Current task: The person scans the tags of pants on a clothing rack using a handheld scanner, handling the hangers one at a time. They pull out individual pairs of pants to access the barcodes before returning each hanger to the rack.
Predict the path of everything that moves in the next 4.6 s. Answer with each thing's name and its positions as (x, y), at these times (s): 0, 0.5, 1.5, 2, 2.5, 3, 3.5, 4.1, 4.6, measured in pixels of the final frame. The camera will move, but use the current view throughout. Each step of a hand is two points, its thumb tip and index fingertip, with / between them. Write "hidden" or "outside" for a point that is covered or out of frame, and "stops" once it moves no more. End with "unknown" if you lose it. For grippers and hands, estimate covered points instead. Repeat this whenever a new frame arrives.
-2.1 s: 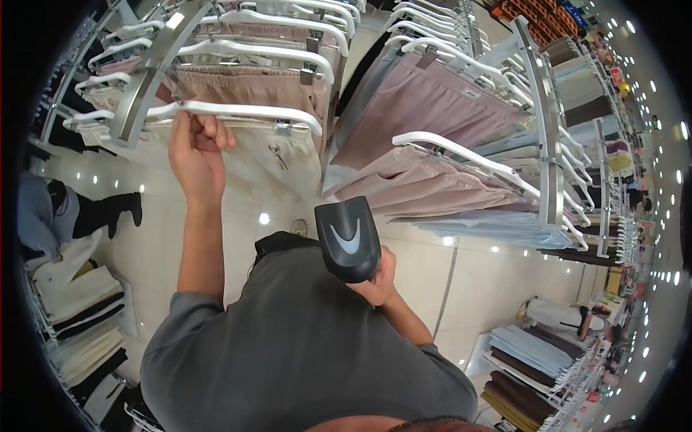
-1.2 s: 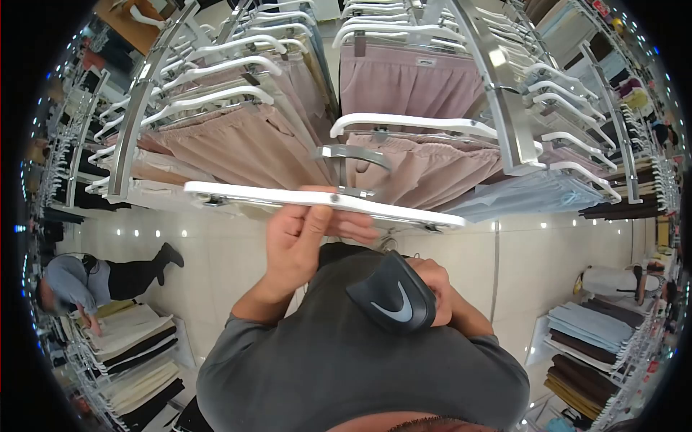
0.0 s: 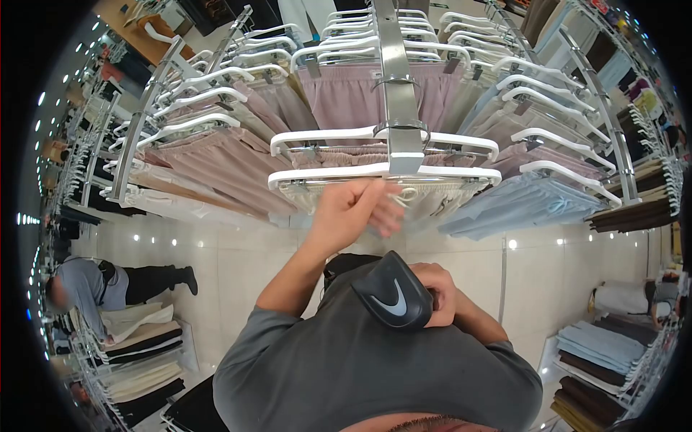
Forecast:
black handheld barcode scanner: (394, 292) (397, 288) (349, 282) (264, 281) (212, 267) (224, 246) (254, 264) (375, 290) (417, 282)
cream drawstring pants on hanger: (396, 198) (383, 204) (383, 204) (383, 204) (383, 204) (383, 204) (383, 204) (383, 204) (385, 192)
light pink pants on hanger: (368, 157) (369, 156) (362, 161) (271, 192) (231, 189) (228, 190) (220, 197) stops
left hand: (381, 185)/(398, 194) (328, 146)/(328, 135) (308, 159)/(304, 150) (190, 182)/(188, 171) (141, 178)/(141, 169) (146, 182)/(143, 173) (162, 218)/(154, 216) (338, 229)/(356, 211) (381, 167)/(397, 153)
right hand: (411, 322)/(398, 297) (418, 318)/(405, 296) (366, 316)/(355, 290) (275, 314)/(264, 285) (217, 295)/(212, 268) (218, 272)/(221, 251) (248, 293)/(244, 261) (352, 317)/(356, 277) (397, 307)/(396, 277)

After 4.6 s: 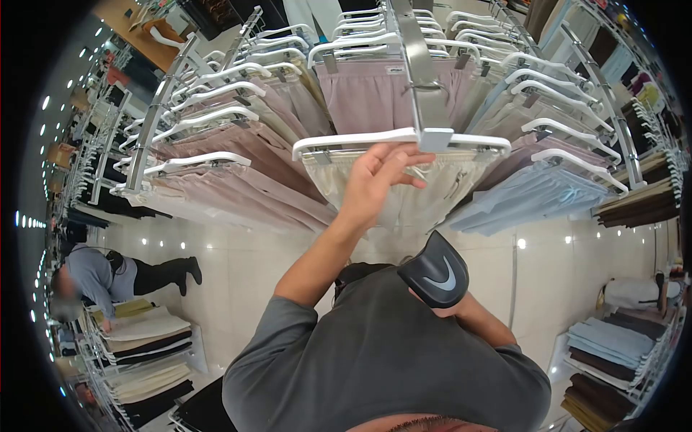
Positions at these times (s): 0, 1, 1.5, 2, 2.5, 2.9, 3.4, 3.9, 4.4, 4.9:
black handheld barcode scanner: (436, 271) (451, 261) (420, 267) (413, 271) (455, 264) (512, 261) (549, 260) (564, 263) (567, 263) (539, 265)
cream drawstring pants on hanger: (402, 184) (397, 170) stops
light blue drawstring pants on hanger: (532, 199) (532, 199) (532, 199) (532, 199) (532, 199) (532, 199) (532, 199) (527, 196) (531, 210) (482, 216)
left hand: (404, 153)/(417, 140) (373, 194)/(383, 187) outside (221, 339)/(269, 359) (364, 227)/(390, 267) (495, 218)/(497, 210) (569, 197)/(571, 189) (573, 168)/(586, 159) (584, 188)/(593, 181) (505, 189)/(517, 180)
right hand: (416, 297)/(416, 266) (435, 285)/(431, 263) (404, 298)/(401, 265) (395, 297)/(387, 269) (436, 289)/(434, 262) (496, 285)/(495, 263) (537, 283)/(539, 260) (557, 290)/(558, 256) (561, 287)/(563, 259) (535, 292)/(533, 264)

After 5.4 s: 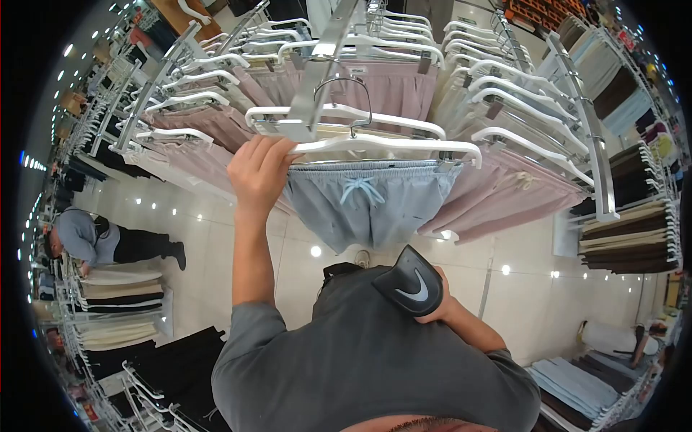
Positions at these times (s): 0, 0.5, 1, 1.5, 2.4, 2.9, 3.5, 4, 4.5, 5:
black handheld barcode scanner: (411, 282) (367, 277) (405, 262) (463, 152) (413, 123) (440, 114) (516, 131) (599, 286) (622, 263) (604, 221)
cream drawstring pants on hanger: (351, 130) (351, 130) (351, 130) (351, 130) (345, 132) (353, 124) (415, 150) (495, 245) (515, 247) (508, 225)
light blue drawstring pants on hanger: (368, 200) (354, 194) (346, 184) (344, 188) (355, 190) (346, 189) (362, 190) stops
left hand: (294, 151)/(293, 139) (281, 150)/(275, 141) (273, 135)/(267, 126) (274, 139)/(273, 133) (276, 145)/(282, 136) (265, 152)/(271, 148) (346, 215)/(358, 217) (513, 204)/(536, 200) (553, 215)/(550, 200) (543, 194)/(538, 181)
right hand: (404, 311)/(400, 277) (360, 306)/(360, 268) (379, 291)/(391, 251) (441, 169)/(459, 147) (408, 153)/(404, 113) (420, 138)/(426, 108) (470, 149)/(494, 120) (566, 272)/(574, 270) (597, 262)/(605, 259) (591, 232)/(600, 213)

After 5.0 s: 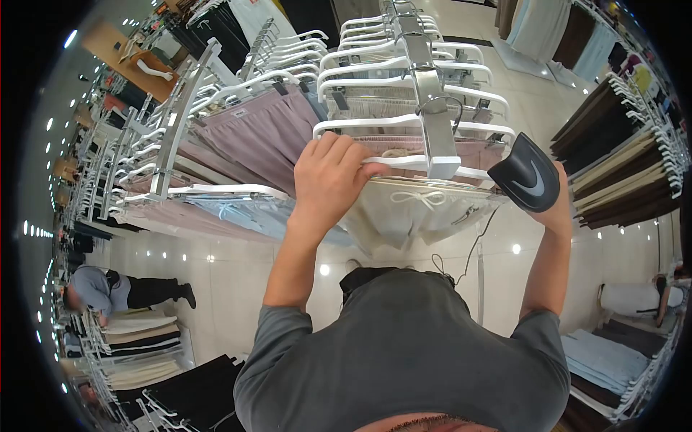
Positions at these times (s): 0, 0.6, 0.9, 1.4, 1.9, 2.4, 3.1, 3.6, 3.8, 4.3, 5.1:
black handheld barcode scanner: (526, 173) (515, 181) (516, 184) (520, 179) (525, 239) (326, 269) (253, 257) (255, 257) (268, 255) (282, 269) (266, 270)
cream drawstring pants on hanger: (416, 211) (429, 201) stops
light blue drawstring pants on hanger: (249, 214) (249, 214) (249, 214) (249, 214) (249, 214) (249, 214) (255, 190) (269, 189) stops
mauve drawstring pants on hanger: (405, 148) (420, 148) (420, 148) (420, 149) (412, 156) stops
left hand: (386, 169)/(367, 159) (414, 129)/(410, 130) (405, 120)/(405, 131) (409, 120)/(406, 129) (330, 209)/(336, 203) (213, 202)/(220, 192) (201, 170)/(217, 158) (251, 221)/(260, 215) (278, 270)/(285, 263) (307, 299)/(309, 286) (287, 304)/(287, 293)
right hand: (508, 193)/(515, 164) (501, 188)/(510, 164) (501, 190)/(511, 167) (504, 187)/(512, 157) (497, 222)/(503, 211) (321, 278)/(323, 258) (251, 264)/(250, 244) (249, 265)/(251, 248) (261, 267)/(263, 249) (270, 285)/(278, 265) (265, 301)/(266, 273)

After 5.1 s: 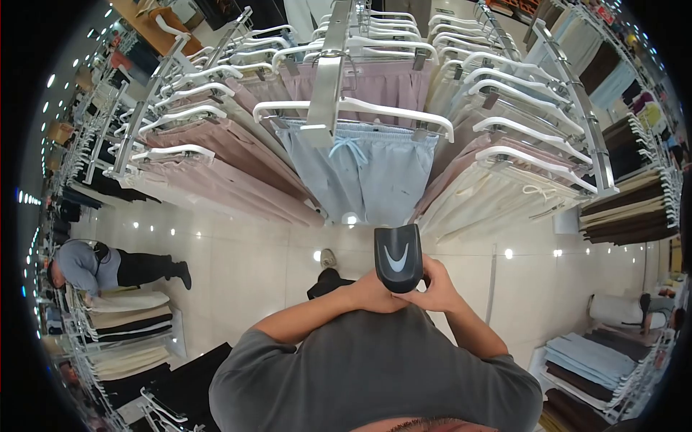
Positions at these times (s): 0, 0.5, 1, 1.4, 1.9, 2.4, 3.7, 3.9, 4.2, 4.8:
black handheld barcode scanner: (398, 257) (366, 239) (297, 218) (227, 217) (212, 228) (211, 270) (175, 233) (174, 224) (184, 218) (193, 214)
light pink pants on hanger: (211, 186) (211, 186) (211, 186) (211, 186) (201, 182) (205, 192) (171, 190) (179, 184) (172, 187) (192, 182)
left hand: (413, 295)/(415, 283) (377, 294)/(383, 275) (298, 266)/(302, 257) (197, 202)/(201, 194) (152, 166)/(161, 149) (161, 186)/(174, 162) (134, 165)/(140, 158) (147, 158)/(152, 151) (137, 165)/(136, 159) (187, 240)/(189, 239)
right hand: (396, 294)/(397, 261) (359, 274)/(363, 247) (286, 249)/(293, 234) (223, 250)/(225, 234) (208, 257)/(212, 237) (215, 300)/(214, 273) (174, 262)/(175, 242) (171, 247)/(174, 233) (178, 234)/(184, 225) (184, 227)/(192, 222)

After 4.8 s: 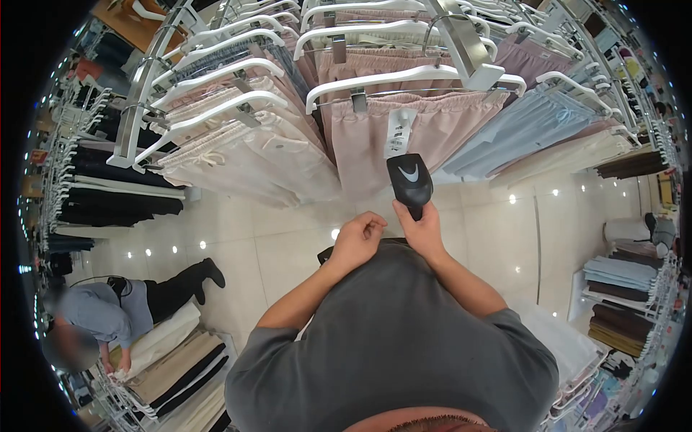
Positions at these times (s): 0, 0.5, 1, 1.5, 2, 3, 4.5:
black handheld barcode scanner: (410, 183) (414, 206) (431, 217) (481, 241) (522, 251) (483, 219) (347, 245)
light pink pants on hanger: (402, 135) (417, 135) (410, 156) (425, 182) (450, 162) (436, 134) (397, 132)
off-white pants on hanger: (247, 157) (247, 157) (247, 157) (247, 157) (247, 157) (247, 157) (206, 177)
left hand: (379, 228)/(382, 224) (393, 74)/(399, 62) (448, 118)/(407, 120) (436, 175)/(428, 176) (470, 97)/(478, 96) (438, 79)/(448, 84) (170, 146)/(159, 132)
right hand: (395, 206)/(399, 196) (409, 230)/(411, 207) (432, 247)/(435, 211) (497, 265)/(481, 245) (536, 269)/(523, 260) (488, 249)/(479, 230) (351, 267)/(340, 243)

